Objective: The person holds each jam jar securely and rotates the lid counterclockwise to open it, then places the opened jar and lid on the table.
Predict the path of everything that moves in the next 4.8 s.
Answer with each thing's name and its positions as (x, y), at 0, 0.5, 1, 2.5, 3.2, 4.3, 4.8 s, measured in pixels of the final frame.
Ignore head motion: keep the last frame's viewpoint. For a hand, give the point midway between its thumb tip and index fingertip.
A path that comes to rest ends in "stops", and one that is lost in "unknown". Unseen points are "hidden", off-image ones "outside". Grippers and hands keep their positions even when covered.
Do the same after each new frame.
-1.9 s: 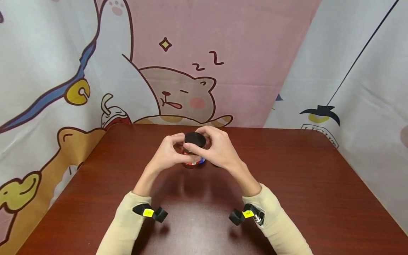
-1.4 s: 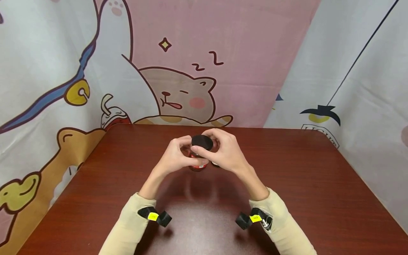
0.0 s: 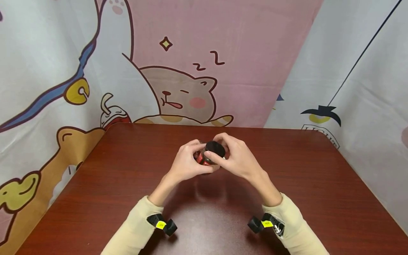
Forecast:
glass jam jar with red label: (207, 157) (209, 157) (209, 158) (209, 169) (209, 171) (208, 166) (208, 166)
black jar lid with white inside: (215, 149) (218, 150) (218, 152) (216, 157) stops
left hand: (219, 159) (219, 159) (219, 160) (220, 171) (220, 172) (222, 168) (221, 167)
right hand: (215, 149) (218, 149) (218, 151) (214, 159) (213, 159) (217, 153) (217, 156)

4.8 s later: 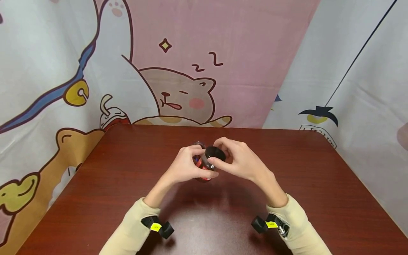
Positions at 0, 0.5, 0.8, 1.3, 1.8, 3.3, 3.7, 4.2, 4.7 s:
glass jam jar with red label: (207, 166) (207, 170) (206, 169) (205, 161) (205, 161) (206, 174) (206, 173) (205, 170) (205, 167)
black jar lid with white inside: (215, 155) (215, 157) (214, 156) (214, 154) (214, 154) (215, 164) (214, 162) (217, 156) (221, 154)
left hand: (220, 167) (218, 171) (217, 170) (217, 164) (217, 164) (218, 178) (216, 177) (213, 175) (216, 171)
right hand: (216, 156) (214, 158) (213, 156) (215, 153) (215, 157) (214, 167) (214, 164) (217, 158) (223, 157)

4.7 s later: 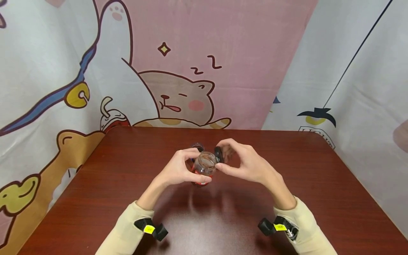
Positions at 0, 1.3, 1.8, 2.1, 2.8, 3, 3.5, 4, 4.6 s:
glass jam jar with red label: (203, 168) (200, 168) (199, 169) (197, 170) stops
black jar lid with white inside: (219, 155) (226, 164) (228, 169) (229, 173) (225, 177) stops
left hand: (214, 172) (211, 171) (209, 172) (207, 173) (204, 175) (203, 174) stops
right hand: (221, 158) (230, 167) (232, 171) (232, 173) (229, 178) stops

